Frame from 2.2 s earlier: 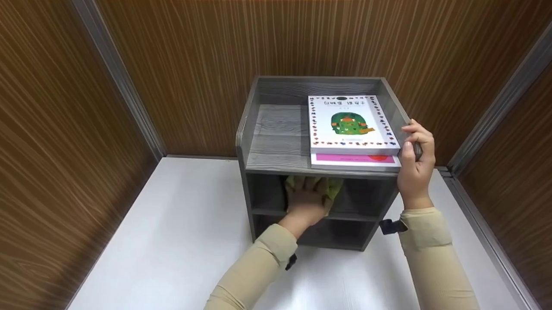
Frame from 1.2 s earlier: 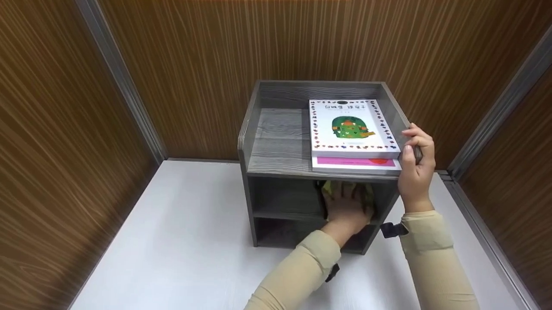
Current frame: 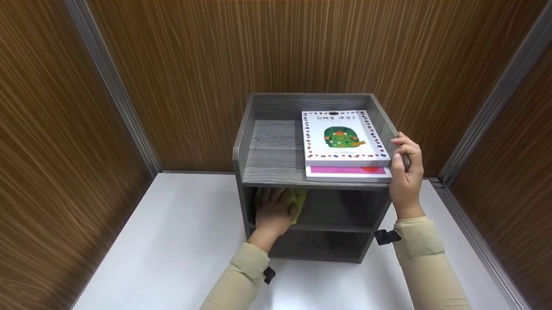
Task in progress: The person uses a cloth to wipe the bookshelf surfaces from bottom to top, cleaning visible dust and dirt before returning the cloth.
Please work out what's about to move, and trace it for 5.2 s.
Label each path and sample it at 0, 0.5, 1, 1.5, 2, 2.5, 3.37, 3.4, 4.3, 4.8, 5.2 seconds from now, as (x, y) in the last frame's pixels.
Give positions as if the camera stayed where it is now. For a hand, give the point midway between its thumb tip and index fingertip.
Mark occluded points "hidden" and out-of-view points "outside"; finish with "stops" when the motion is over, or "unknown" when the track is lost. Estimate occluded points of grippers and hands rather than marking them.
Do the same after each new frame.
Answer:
yellow-green cleaning cloth: (282, 199) (289, 199) (318, 199) (344, 202) (344, 201) (313, 200) (286, 201) (287, 201) (284, 203) (283, 205) (283, 200)
left hand: (298, 193) (307, 193) (335, 198) (366, 202) (367, 199) (330, 194) (297, 196) (297, 196) (295, 202) (295, 202) (298, 192)

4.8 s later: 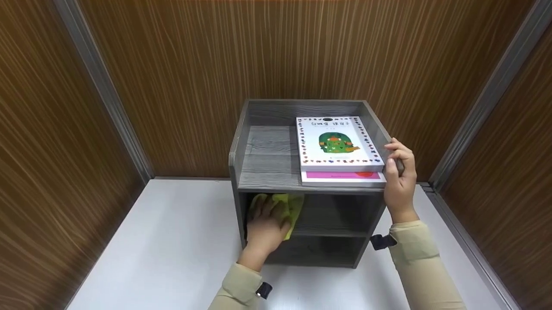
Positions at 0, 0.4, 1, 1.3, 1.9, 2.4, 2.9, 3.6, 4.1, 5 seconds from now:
yellow-green cleaning cloth: (279, 210) (279, 205) (281, 203) (280, 204) (277, 213) (279, 213) (285, 205) (326, 205) (339, 205) (340, 218)
left hand: (291, 208) (293, 198) (294, 192) (294, 194) (291, 211) (291, 211) (302, 198) (346, 201) (360, 203) (360, 222)

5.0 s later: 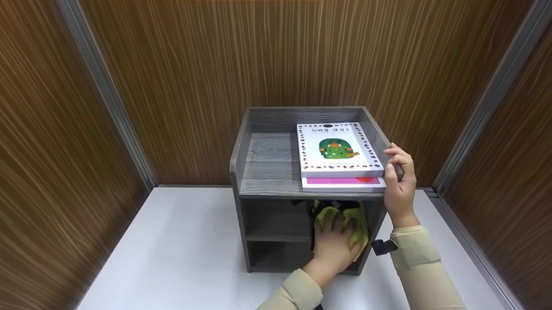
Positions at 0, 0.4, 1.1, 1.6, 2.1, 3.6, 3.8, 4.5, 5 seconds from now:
yellow-green cleaning cloth: (342, 224) (317, 222) (281, 220) (281, 215) (283, 210) (280, 224) (282, 221) (284, 211) (307, 211)
left hand: (362, 227) (336, 223) (296, 217) (293, 209) (295, 201) (293, 223) (293, 219) (300, 198) (323, 199)

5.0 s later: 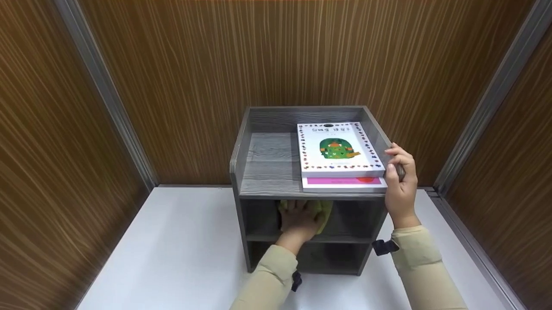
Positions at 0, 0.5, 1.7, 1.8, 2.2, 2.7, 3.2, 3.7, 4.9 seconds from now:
yellow-green cleaning cloth: (307, 211) (334, 215) (338, 226) (332, 226) (302, 227) (281, 225) (282, 226) (281, 231) (283, 210)
left hand: (324, 200) (355, 209) (357, 234) (350, 234) (320, 230) (297, 225) (296, 228) (296, 237) (295, 197)

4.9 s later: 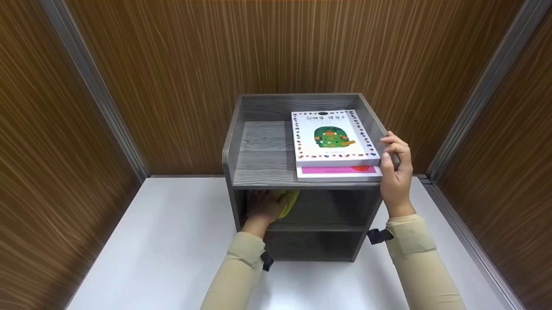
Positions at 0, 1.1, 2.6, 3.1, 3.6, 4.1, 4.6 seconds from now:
yellow-green cleaning cloth: (278, 200) (306, 201) (336, 205) (352, 205) (372, 205) (369, 209) (364, 203)
left hand: (290, 186) (319, 186) (354, 205) unknown

